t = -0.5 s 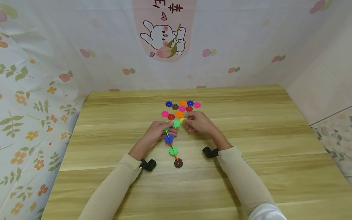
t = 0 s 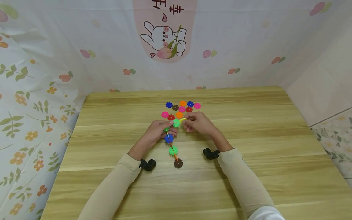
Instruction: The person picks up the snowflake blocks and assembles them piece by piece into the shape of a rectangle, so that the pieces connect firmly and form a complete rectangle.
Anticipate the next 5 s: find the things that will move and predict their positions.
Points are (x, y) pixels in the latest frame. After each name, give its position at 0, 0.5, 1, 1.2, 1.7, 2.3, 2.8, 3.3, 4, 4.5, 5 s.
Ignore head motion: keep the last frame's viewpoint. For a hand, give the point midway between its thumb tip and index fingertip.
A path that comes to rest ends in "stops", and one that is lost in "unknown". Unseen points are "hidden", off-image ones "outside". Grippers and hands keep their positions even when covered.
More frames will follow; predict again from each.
yellow snowflake block: (183, 120) (183, 120) (183, 119) (182, 120) (179, 118) (170, 117) (168, 117) stops
left hand: (176, 124) (177, 125) (177, 126) (177, 125) (174, 124) (168, 123) (166, 124) stops
right hand: (185, 123) (184, 123) (184, 122) (183, 121) (181, 119) (185, 116) (181, 113) (180, 115) (185, 117) (183, 116) (178, 115)

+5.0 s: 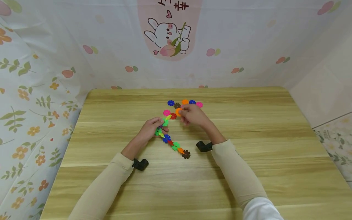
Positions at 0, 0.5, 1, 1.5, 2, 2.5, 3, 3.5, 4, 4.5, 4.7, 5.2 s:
yellow snowflake block: (168, 118) (169, 118) (169, 118) (168, 120) (168, 119) (169, 119) (169, 121) (166, 121) (162, 121) (159, 121) stops
orange snowflake block: (179, 112) (175, 113) (174, 113) (173, 115) (172, 115) (173, 115) (171, 115) (167, 115) (162, 115) (159, 115) stops
right hand: (181, 114) (177, 114) (176, 115) (176, 116) (176, 117) (175, 116) (174, 117) (175, 112) (190, 101) (200, 100) (201, 100) (200, 104)

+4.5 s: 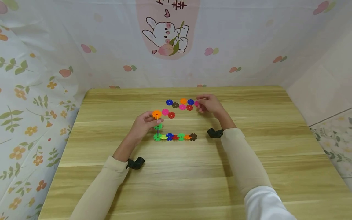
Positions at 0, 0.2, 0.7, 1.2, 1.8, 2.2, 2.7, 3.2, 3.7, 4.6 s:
multicolored snowflake block assembly: (169, 137) (169, 136) (170, 136) (169, 136) (169, 136) (169, 135) (170, 130) (170, 127) stops
pink snowflake block: (197, 104) (197, 104) (198, 104) (200, 105) (199, 105) (199, 105) (194, 104) (188, 106) (183, 107) (173, 114)
right hand: (199, 99) (199, 100) (199, 103) (200, 106) (200, 106) (200, 106) (196, 105) (190, 107) (185, 109) (176, 115)

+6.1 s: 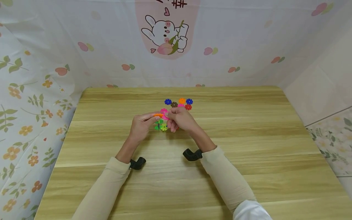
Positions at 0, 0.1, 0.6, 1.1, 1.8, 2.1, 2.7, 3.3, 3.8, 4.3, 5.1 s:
right hand: (168, 118) (168, 118) (168, 118) (176, 109) (187, 103) (189, 104) (188, 106) (188, 108) (193, 112) (195, 114) (192, 110)

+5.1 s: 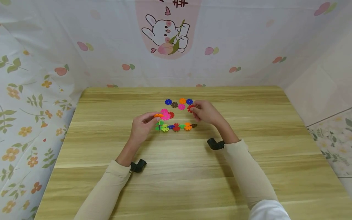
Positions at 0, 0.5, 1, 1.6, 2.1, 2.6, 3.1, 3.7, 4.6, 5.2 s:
red snowflake block: (191, 109) (185, 110) (178, 115) (174, 115) (173, 116) (173, 116) (171, 116) (169, 116) stops
right hand: (193, 110) (187, 113) (180, 118) (177, 119) (176, 121) (175, 120) (181, 114) (192, 104) stops

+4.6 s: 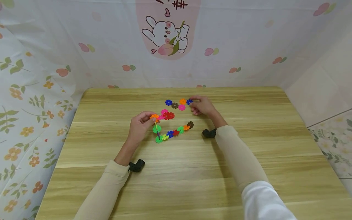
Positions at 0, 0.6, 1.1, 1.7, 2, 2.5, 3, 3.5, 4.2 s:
blue snowflake block: (190, 101) (190, 103) (192, 104) (193, 104) (194, 104) (188, 106) (184, 107) (178, 113) (177, 113)
right hand: (191, 101) (191, 103) (194, 105) (195, 105) (196, 105) (191, 106) (187, 109) (181, 114) (179, 115)

